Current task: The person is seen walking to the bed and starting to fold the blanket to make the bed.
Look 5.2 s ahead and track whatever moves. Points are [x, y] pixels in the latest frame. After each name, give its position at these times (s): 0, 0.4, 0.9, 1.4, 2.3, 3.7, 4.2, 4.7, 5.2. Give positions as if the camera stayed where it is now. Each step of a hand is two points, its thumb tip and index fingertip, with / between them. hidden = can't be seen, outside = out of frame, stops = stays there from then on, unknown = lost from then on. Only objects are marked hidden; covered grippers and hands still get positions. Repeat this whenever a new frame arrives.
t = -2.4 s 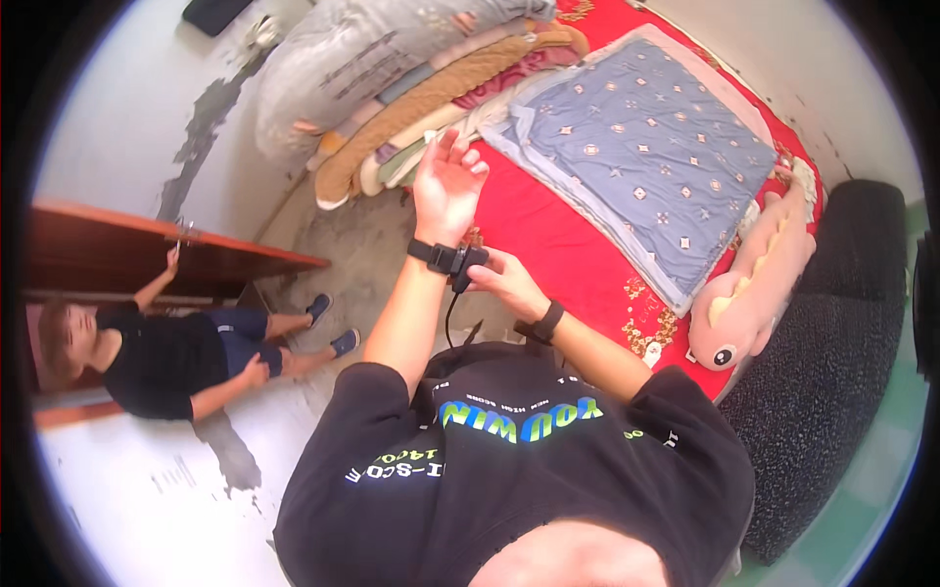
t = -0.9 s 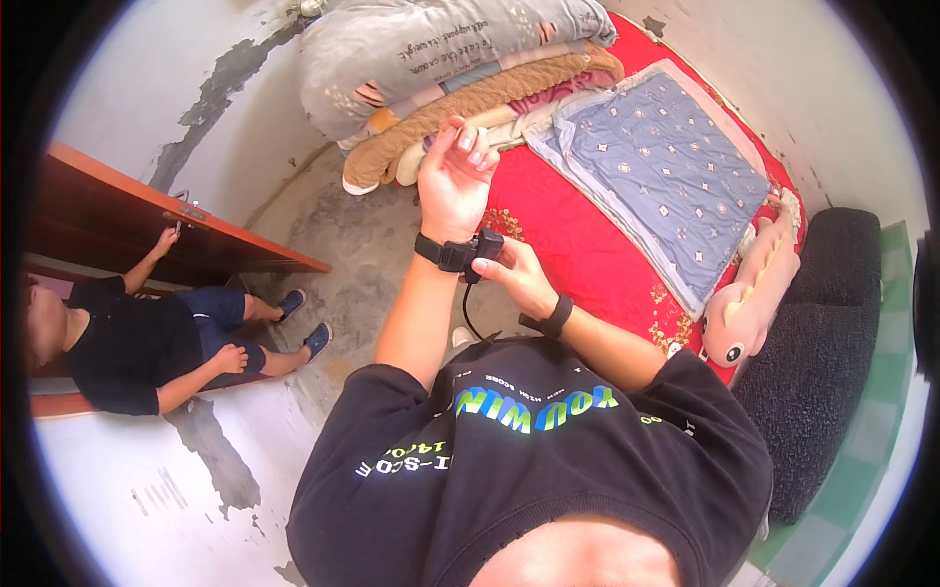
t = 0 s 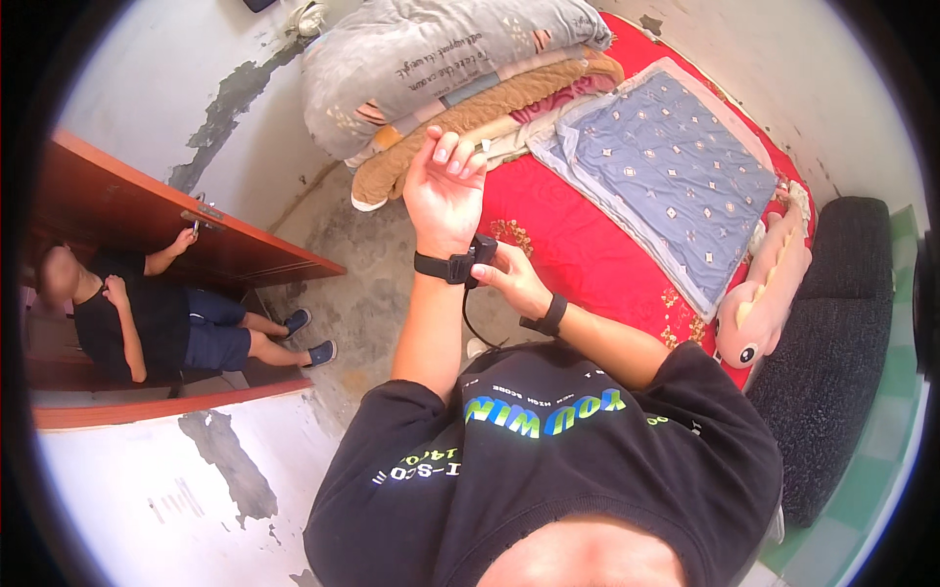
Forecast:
left hand: [430, 141]/[434, 133] [443, 139]/[444, 136] [463, 133]/[462, 131] [497, 128]/[504, 127] [463, 130]/[465, 128] [214, 444]/[211, 442] [167, 416]/[165, 414] [129, 361]/[129, 359] [117, 374]/[117, 370]
right hand: [474, 268]/[466, 256] [480, 268]/[470, 249] [483, 266]/[473, 244] [493, 262]/[484, 242] [488, 265]/[481, 245] [250, 402]/[255, 412] [205, 386]/[208, 394] [164, 350]/[166, 357] [148, 370]/[149, 378]

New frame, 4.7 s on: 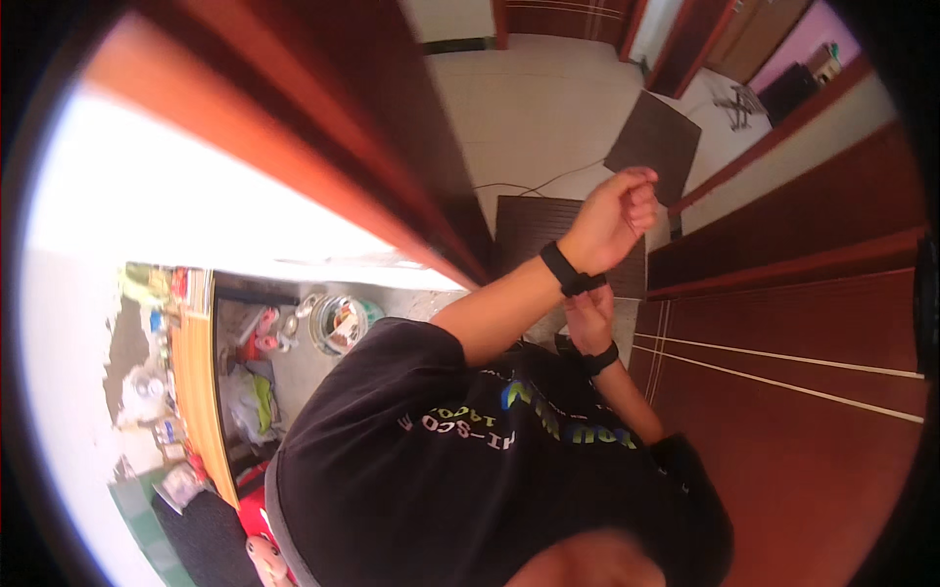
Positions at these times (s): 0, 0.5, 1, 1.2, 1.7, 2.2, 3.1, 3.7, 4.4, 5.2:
left hand: [641, 176]/[648, 179] [681, 58]/[688, 63] [566, 36]/[564, 36] [535, 48]/[532, 50] [450, 36]/[448, 39] [369, 44]/[368, 48] [248, 82]/[250, 85] [207, 96]/[210, 94] [180, 105]/[181, 105] [154, 107]/[155, 105]
right hand: [580, 291]/[580, 262] [632, 143]/[622, 125] [556, 39]/[557, 34] [514, 28]/[515, 24] [430, 29]/[433, 29] [355, 47]/[354, 47] [235, 74]/[237, 74] [199, 91]/[200, 90] [172, 105]/[173, 104] [152, 109]/[152, 107]

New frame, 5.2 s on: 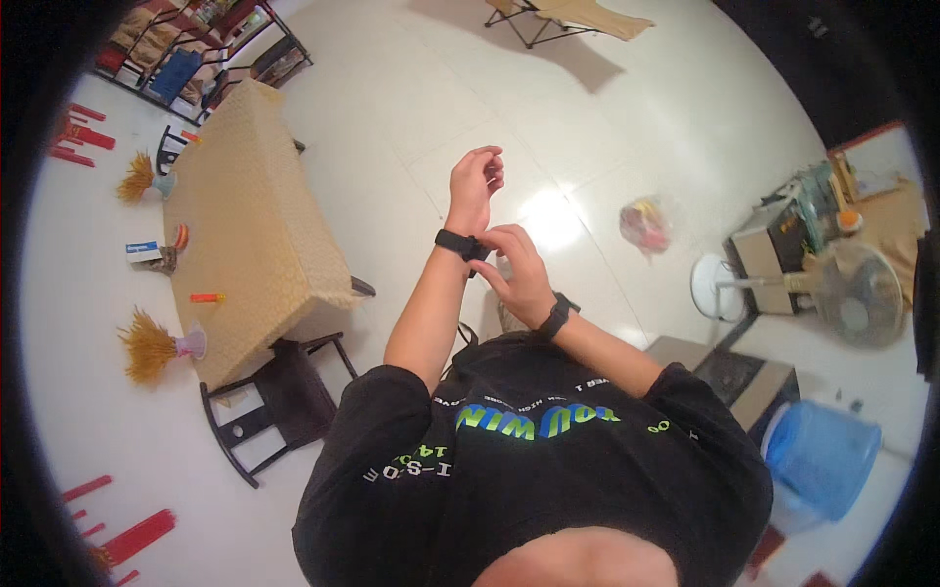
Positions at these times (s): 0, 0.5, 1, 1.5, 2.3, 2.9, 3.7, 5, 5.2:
left hand: [488, 154]/[498, 152] [428, 30]/[430, 31] outside outside outside outside outside outside outside
right hand: [479, 259]/[488, 235] [425, 46]/[431, 37] outside outside outside outside outside outside outside

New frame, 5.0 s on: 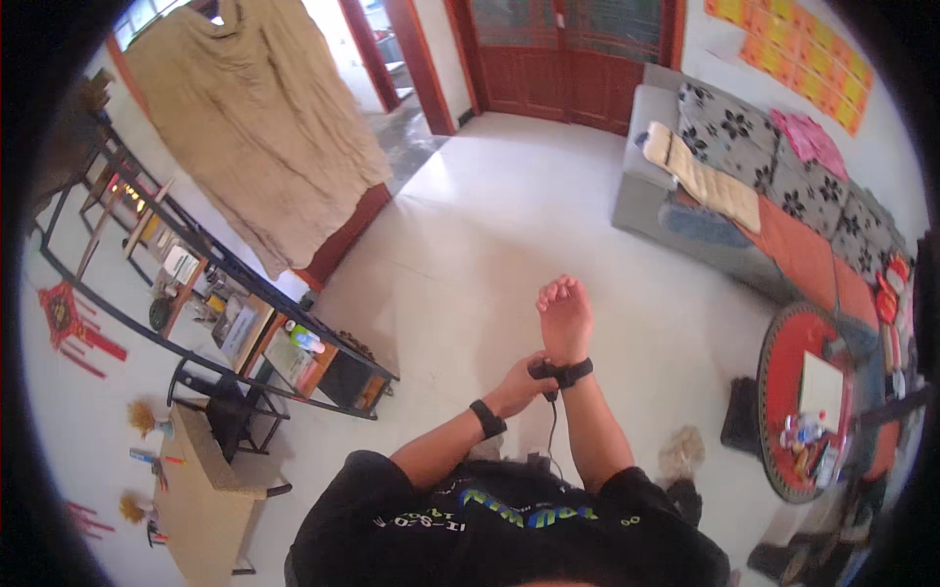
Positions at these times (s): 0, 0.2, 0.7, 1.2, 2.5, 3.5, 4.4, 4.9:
left hand: [559, 384]/[563, 360] [549, 363]/[550, 338] [508, 292]/[513, 282] [477, 239]/[483, 233] [337, 147]/[339, 144] [328, 148]/[330, 145] [317, 169]/[318, 166] [314, 169]/[316, 166]
right hand: [578, 283]/[566, 286] [549, 266]/[537, 269] [485, 197]/[475, 203] [455, 168]/[448, 174] [359, 182]/[356, 186] [333, 180]/[335, 187] [335, 196]/[339, 199] [339, 198]/[343, 201]

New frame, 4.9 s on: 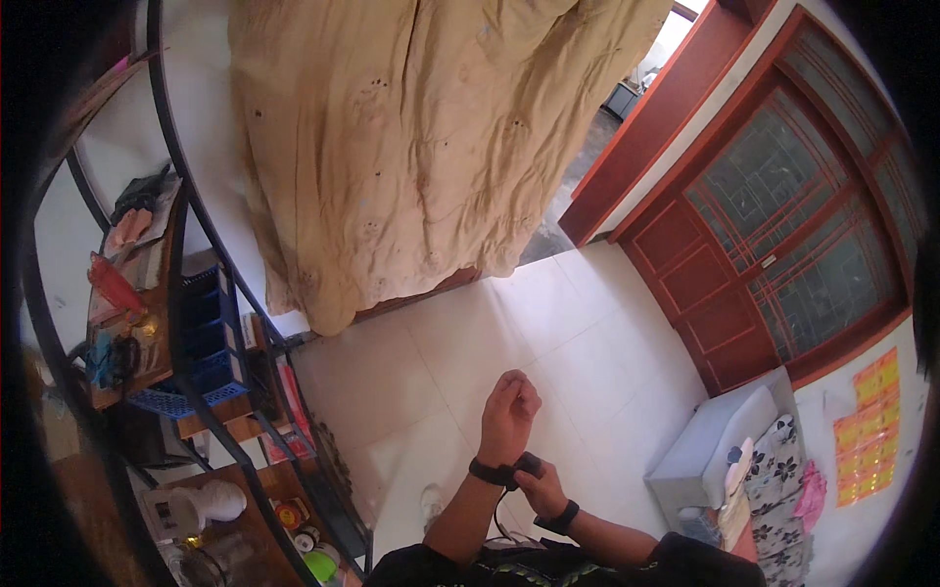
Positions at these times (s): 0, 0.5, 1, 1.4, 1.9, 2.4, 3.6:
left hand: [515, 382]/[524, 378] [545, 410]/[551, 408] [570, 496]/[575, 491] outside unknown
right hand: [516, 474]/[510, 465] [531, 493]/[520, 490] [559, 563]/[542, 564] outside outside outside outside

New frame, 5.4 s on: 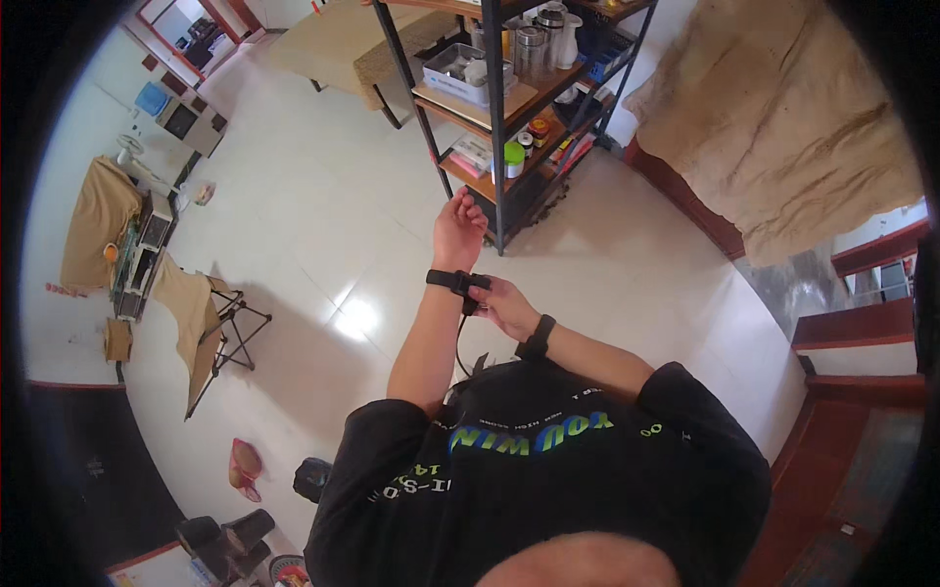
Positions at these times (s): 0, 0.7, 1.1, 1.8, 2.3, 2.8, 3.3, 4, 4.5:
left hand: [458, 196]/[464, 191] [462, 184]/[468, 179] [502, 168]/[508, 167] [579, 178]/[587, 177] [533, 182]/[539, 175] [496, 211]/[504, 208] [561, 289]/[567, 286] [692, 423]/[694, 416] [739, 391]/[741, 385]
right hand: [473, 288]/[466, 285] [473, 286]/[468, 283] [509, 273]/[503, 269] [568, 276]/[559, 269] [534, 291]/[524, 285] [516, 319]/[510, 306] [582, 369]/[573, 354] [663, 470]/[645, 456] [683, 449]/[671, 432]

